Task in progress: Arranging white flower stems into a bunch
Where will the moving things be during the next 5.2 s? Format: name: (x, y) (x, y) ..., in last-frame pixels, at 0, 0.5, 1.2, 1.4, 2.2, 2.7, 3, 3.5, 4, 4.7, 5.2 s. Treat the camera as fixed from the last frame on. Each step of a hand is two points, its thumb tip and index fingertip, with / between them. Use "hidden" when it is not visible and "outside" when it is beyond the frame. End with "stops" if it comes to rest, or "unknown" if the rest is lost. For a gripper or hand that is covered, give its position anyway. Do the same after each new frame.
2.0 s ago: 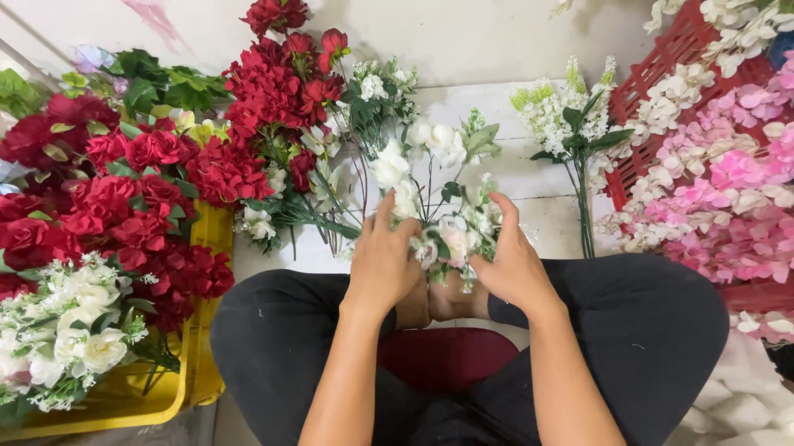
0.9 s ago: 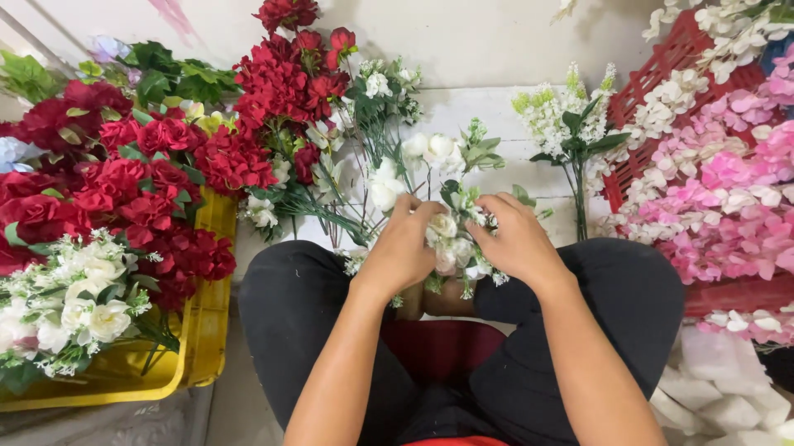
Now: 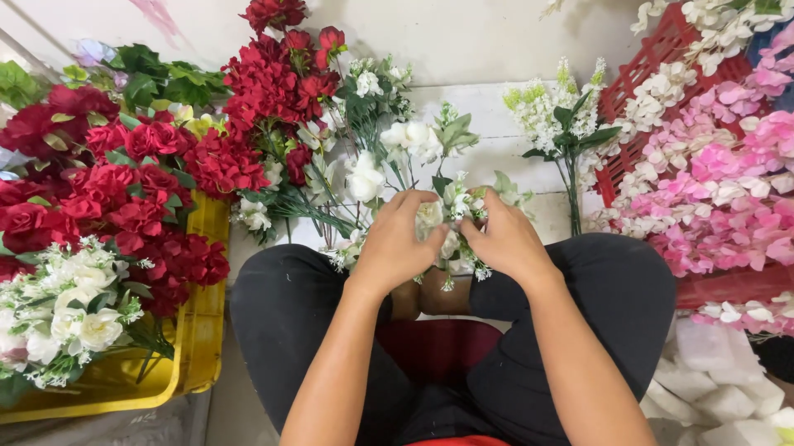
white artificial rose bunch with green stems: (428, 204) (439, 219) (439, 217) (442, 218) (434, 209) (426, 213) (435, 211) (438, 214) (438, 215) (452, 232) (445, 230)
left hand: (439, 231)/(438, 199) (432, 235)/(444, 207) (417, 237)/(428, 181) (425, 231)/(428, 181) (437, 231)/(437, 218) (446, 234)/(441, 193) (449, 222)/(435, 204) (448, 209)/(429, 196) (441, 202)/(417, 191) (464, 261)/(468, 237) (458, 252)/(458, 211)
right hand: (464, 223)/(470, 201) (462, 226)/(470, 180) (460, 215)/(471, 187) (456, 205)/(482, 194) (459, 221)/(472, 189) (467, 222)/(460, 180) (445, 237)/(456, 189) (451, 223)/(459, 180) (460, 224)/(463, 195) (458, 212)/(483, 188) (468, 223)/(466, 184)

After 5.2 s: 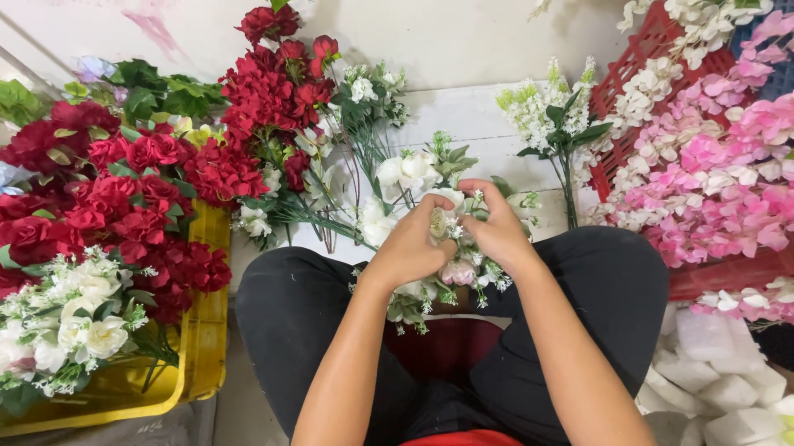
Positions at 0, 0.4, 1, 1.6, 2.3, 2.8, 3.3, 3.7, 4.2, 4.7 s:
left hand: (453, 249)/(452, 210) (439, 248)/(459, 211) (434, 254)/(468, 208) (429, 242)/(453, 199) (426, 213)/(414, 211) (457, 235)/(446, 247) (425, 227)/(455, 194) (425, 208)/(430, 183) (417, 203)/(426, 179) (439, 222)/(442, 203)
right hand: (463, 222)/(460, 183) (459, 224)/(475, 198) (466, 207)/(482, 191) (459, 221)/(445, 209) (444, 243)/(447, 214) (455, 215)/(460, 204) (463, 226)/(462, 204) (461, 217)/(485, 175) (473, 281)/(466, 216) (468, 220)/(487, 203)

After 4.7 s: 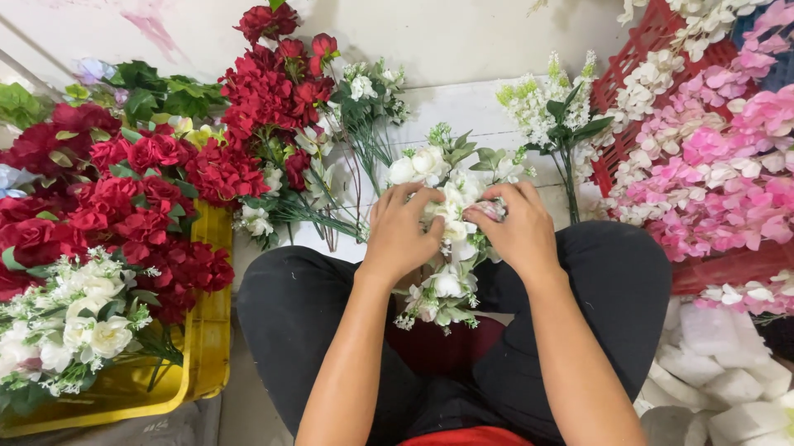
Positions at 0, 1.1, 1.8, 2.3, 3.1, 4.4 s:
white artificial rose bunch with green stems: (449, 223) (445, 220) (427, 234) (421, 237) stops
left hand: (439, 219)/(442, 200) (436, 239)/(447, 214) (427, 236)/(444, 189) (446, 250)/(430, 214) (447, 229)/(423, 228) (451, 240)/(427, 205)
right hand: (468, 217)/(487, 200) (474, 207)/(491, 188) (469, 242)/(447, 195) (447, 248)/(460, 212) (460, 234)/(466, 216) (455, 224)/(461, 212)

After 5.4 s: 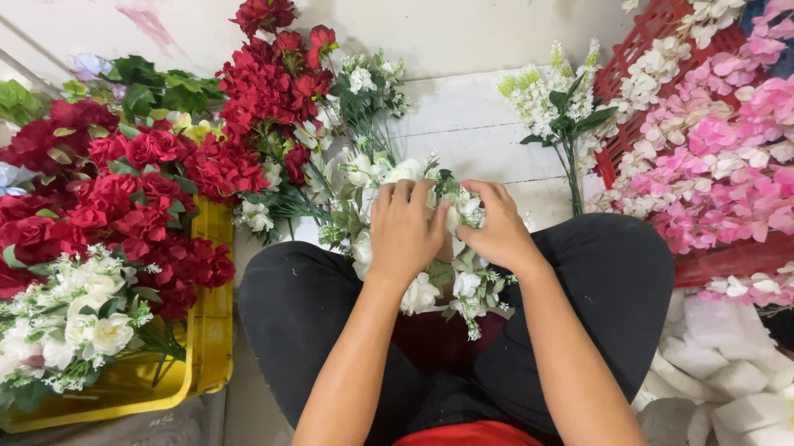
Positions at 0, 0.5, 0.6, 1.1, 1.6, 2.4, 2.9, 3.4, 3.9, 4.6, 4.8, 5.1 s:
white artificial rose bunch with green stems: (419, 235) (417, 244) (418, 245) (417, 245) (420, 245) (420, 248) (439, 197) (453, 174) (446, 182) (428, 133) (445, 131) (450, 139)
left hand: (444, 206)/(431, 184) (421, 210)/(407, 180) (421, 208)/(411, 179) (410, 202)/(424, 172) (409, 197)/(426, 174) (423, 205)/(424, 187) (444, 224)/(437, 200) (426, 191)/(407, 164) (417, 206)/(398, 170) (404, 201)/(399, 182) (414, 210)/(408, 187) (427, 214)/(419, 201)
right hand: (458, 228)/(463, 183) (465, 221)/(464, 197) (462, 216)/(469, 204) (425, 254)/(446, 194) (456, 218)/(455, 185) (454, 243)/(443, 208) (466, 196)/(488, 185) (468, 188)/(497, 190) (462, 198)/(478, 197) (477, 184)/(478, 179) (465, 185)/(467, 182) (471, 180)/(473, 176)

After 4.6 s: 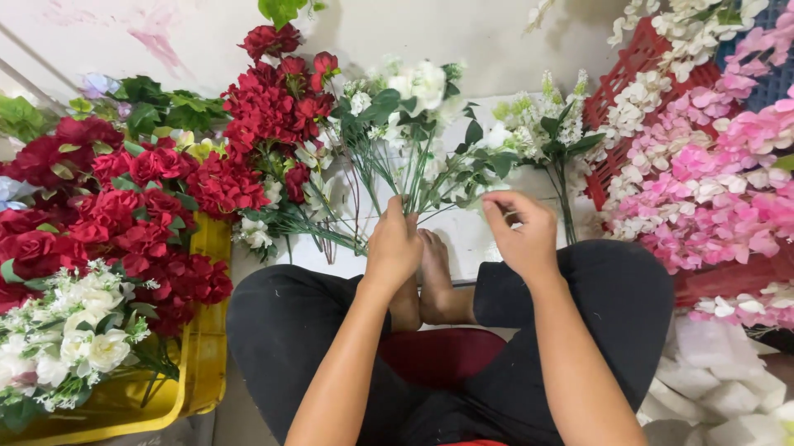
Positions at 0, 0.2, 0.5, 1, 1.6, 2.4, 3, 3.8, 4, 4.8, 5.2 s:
white artificial rose bunch with green stems: (437, 155) (453, 154) (457, 161) (468, 164) (465, 165) (462, 163) (469, 163) (478, 169) (471, 167) (474, 159) (455, 163)
left hand: (412, 218)/(407, 200) (422, 227)/(416, 205) (434, 232)/(426, 219) (439, 229)/(435, 211) (438, 231)/(434, 211) (437, 233)/(433, 210) (445, 238)/(439, 212) (446, 239)/(446, 222) (444, 236)/(441, 218) (444, 234)/(441, 216) (430, 228)/(429, 213)
right hand: (483, 205)/(484, 200) (470, 205)/(472, 202) (476, 200)/(478, 197) (479, 196)/(489, 199) (479, 194)/(492, 195) (516, 186)/(506, 187) (498, 194)/(497, 187) (518, 177)/(512, 192) (512, 180)/(506, 188) (490, 191)/(502, 186) (485, 210)/(483, 204)

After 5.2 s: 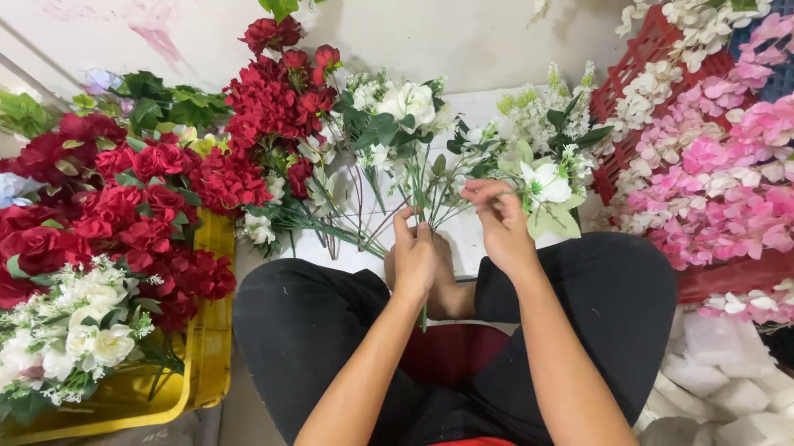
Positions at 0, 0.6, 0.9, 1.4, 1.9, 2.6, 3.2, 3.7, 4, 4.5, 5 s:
white artificial rose bunch with green stems: (449, 161) (455, 163) (450, 161) (460, 164) (442, 166) (422, 159) (459, 155) (455, 168) stops
left hand: (426, 228)/(424, 213) (429, 230)/(430, 211) (426, 228)/(426, 208) (430, 231)/(428, 218) (420, 227)/(413, 219) (416, 227)/(410, 214) (440, 227)/(444, 220) (445, 232)/(447, 218) (448, 233)/(451, 225) (446, 232)/(450, 223) (443, 229)/(447, 219)
right hand: (481, 208)/(478, 202) (486, 195)/(492, 193) (499, 190)/(510, 185) (491, 176)/(497, 190) (478, 188)/(484, 173) (472, 201)/(471, 193) (459, 209)/(456, 193) (486, 185)/(482, 170) (520, 167)/(511, 166) (518, 171)/(515, 177) (521, 171)/(512, 177)

